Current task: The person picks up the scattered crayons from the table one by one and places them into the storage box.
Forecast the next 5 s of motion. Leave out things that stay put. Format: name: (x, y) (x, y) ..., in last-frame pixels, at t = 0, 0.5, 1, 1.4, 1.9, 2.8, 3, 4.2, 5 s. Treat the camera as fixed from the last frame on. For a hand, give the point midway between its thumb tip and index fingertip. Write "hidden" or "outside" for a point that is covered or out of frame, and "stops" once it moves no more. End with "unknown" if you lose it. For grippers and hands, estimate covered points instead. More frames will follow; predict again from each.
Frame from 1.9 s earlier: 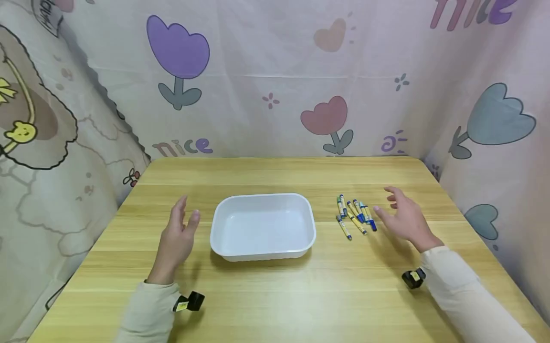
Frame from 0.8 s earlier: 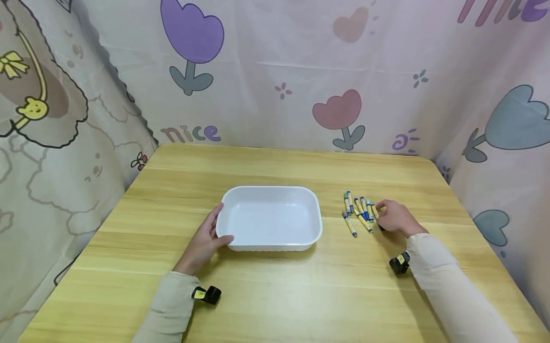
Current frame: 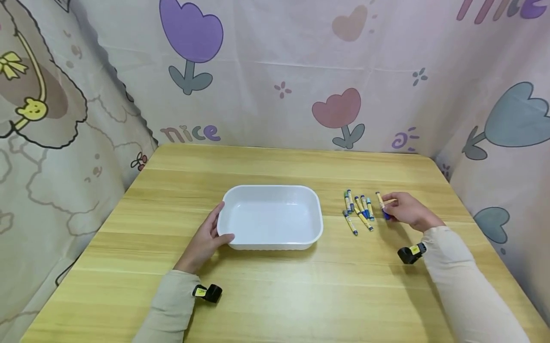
blue crayon with yellow wrapper: (382, 206) (369, 193) (346, 188) (329, 189) (310, 192) (288, 201) (285, 203) (278, 220) (278, 220)
right hand: (380, 204) (364, 190) (340, 186) (322, 186) (303, 191) (279, 202) (276, 204) (279, 193) (341, 182)

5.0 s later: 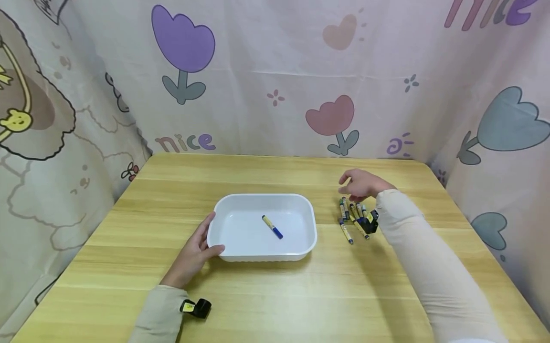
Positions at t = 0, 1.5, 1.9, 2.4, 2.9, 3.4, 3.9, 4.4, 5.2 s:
light blue crayon with yellow wrapper: hidden (366, 217) (368, 216) (369, 211) (370, 209) (353, 201) (332, 199) (311, 200) (289, 209)
right hand: (335, 189) (360, 213) (362, 214) (363, 207) (362, 205) (345, 197) (324, 193) (301, 195) (277, 205)

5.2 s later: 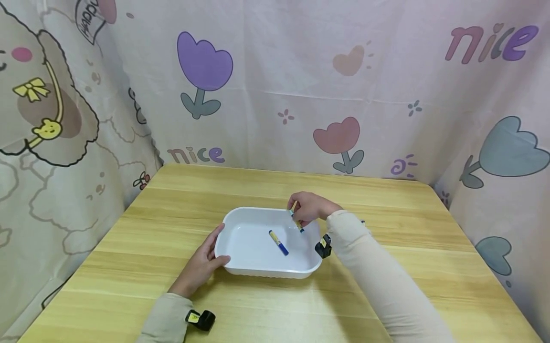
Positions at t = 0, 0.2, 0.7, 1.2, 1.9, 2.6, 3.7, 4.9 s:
light blue crayon with yellow wrapper: (297, 221) (295, 223) (291, 240) stops
dark blue crayon with yellow wrapper: hidden hidden hidden hidden (365, 233) (368, 232) (358, 220) (323, 210)
right hand: (285, 217) (283, 218) (299, 208) (330, 209) (356, 223) (362, 229) (352, 214) (313, 206)

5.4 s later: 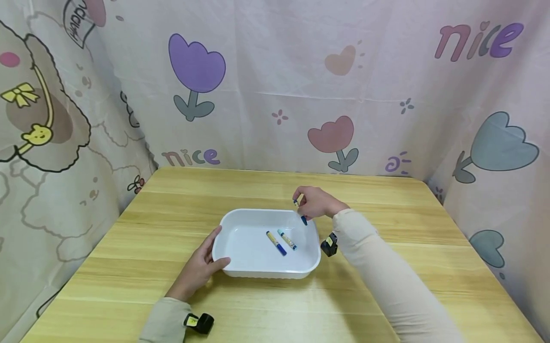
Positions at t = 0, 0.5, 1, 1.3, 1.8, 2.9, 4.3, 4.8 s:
dark blue crayon with yellow wrapper: (301, 212) (289, 219) (281, 241) stops
royal blue crayon with yellow wrapper: hidden hidden hidden hidden hidden (352, 223) (353, 224) (342, 219)
right hand: (290, 208) (277, 214) (274, 219) (284, 215) (308, 208) (343, 215) (348, 219) (335, 212)

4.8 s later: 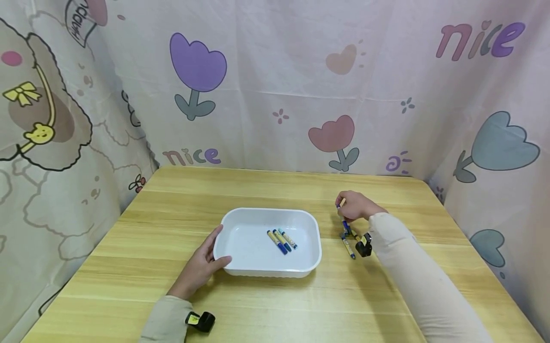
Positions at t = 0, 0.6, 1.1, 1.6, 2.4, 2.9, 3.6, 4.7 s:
royal blue crayon with yellow wrapper: (343, 218) (325, 214) (310, 217) (295, 221) (274, 235) (257, 258) stops
right hand: (335, 211) (315, 209) (299, 210) (282, 216) (262, 227) (274, 220) (308, 208) (343, 218)

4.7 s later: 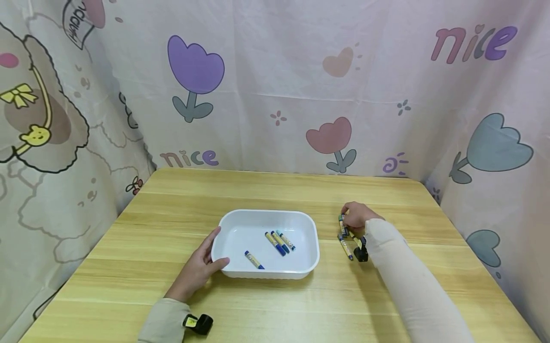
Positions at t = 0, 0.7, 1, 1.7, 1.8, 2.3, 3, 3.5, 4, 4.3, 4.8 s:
gray-blue crayon with yellow wrapper: (345, 223) (340, 220) (332, 218) (310, 216) (307, 218) (288, 224) (268, 248) stops
right hand: (341, 219) (334, 214) (324, 210) (299, 211) (296, 212) (277, 219) (263, 226) (286, 209) (317, 205) (330, 210) (337, 218)

